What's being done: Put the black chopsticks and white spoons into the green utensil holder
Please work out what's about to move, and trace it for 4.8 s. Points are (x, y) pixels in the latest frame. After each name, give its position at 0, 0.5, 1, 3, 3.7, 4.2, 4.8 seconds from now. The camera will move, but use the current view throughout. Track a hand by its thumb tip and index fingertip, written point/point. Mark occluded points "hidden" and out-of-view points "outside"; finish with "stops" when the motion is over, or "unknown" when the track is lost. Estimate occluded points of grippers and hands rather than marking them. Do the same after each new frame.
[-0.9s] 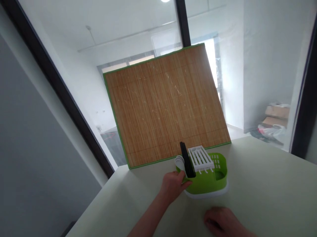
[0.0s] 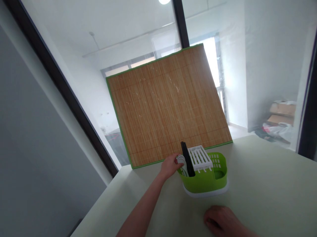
bunch of white spoons: (182, 163) (186, 165) (182, 163) hidden (102, 234) stops
bundle of black chopsticks: (188, 160) (188, 160) (188, 160) (188, 160) (188, 160) (189, 159) (177, 157)
left hand: (182, 164)/(180, 158) (186, 164)/(182, 161) (180, 157)/(179, 158) unknown

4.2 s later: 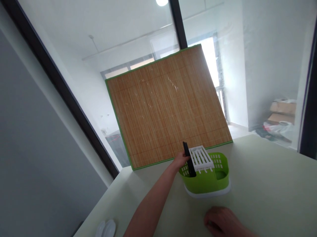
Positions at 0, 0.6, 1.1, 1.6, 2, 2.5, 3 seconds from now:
bundle of black chopsticks: (189, 160) (177, 158) (159, 157) (104, 192) (84, 235) (89, 235) outside
left hand: (194, 156)/(192, 156) (174, 149)/(175, 153) (152, 141)/(155, 145) (106, 188)/(106, 199) (87, 233)/outside (88, 233)/outside (90, 224)/(85, 228)

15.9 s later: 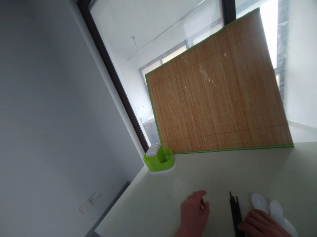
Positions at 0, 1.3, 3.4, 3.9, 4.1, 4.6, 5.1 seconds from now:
green utensil holder: (159, 161) (191, 165) (233, 172) stops
left hand: (197, 195)/(198, 185) (189, 151)/(181, 148) (232, 220)/(230, 208) (236, 213)/(235, 209) (237, 211)/(236, 208) (235, 213)/(237, 209) (234, 205)/(235, 207)

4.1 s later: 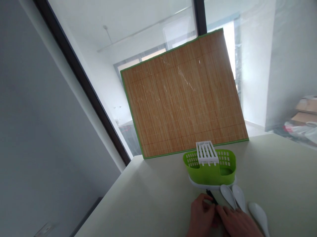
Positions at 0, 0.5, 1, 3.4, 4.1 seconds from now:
bundle of black chopsticks: (218, 209) (218, 208) (218, 207) (216, 202) (216, 202)
pair of black chopsticks: hidden hidden hidden (207, 205) (200, 197)
left hand: (214, 205)/(213, 202) (213, 207)/(214, 203) (212, 199)/(213, 201) (208, 196)/(212, 196) (199, 187)/(201, 187)
right hand: (231, 226)/(217, 212) (231, 223)/(217, 212) (229, 214)/(215, 205) (208, 216)/(204, 216) (208, 220)/(202, 216)

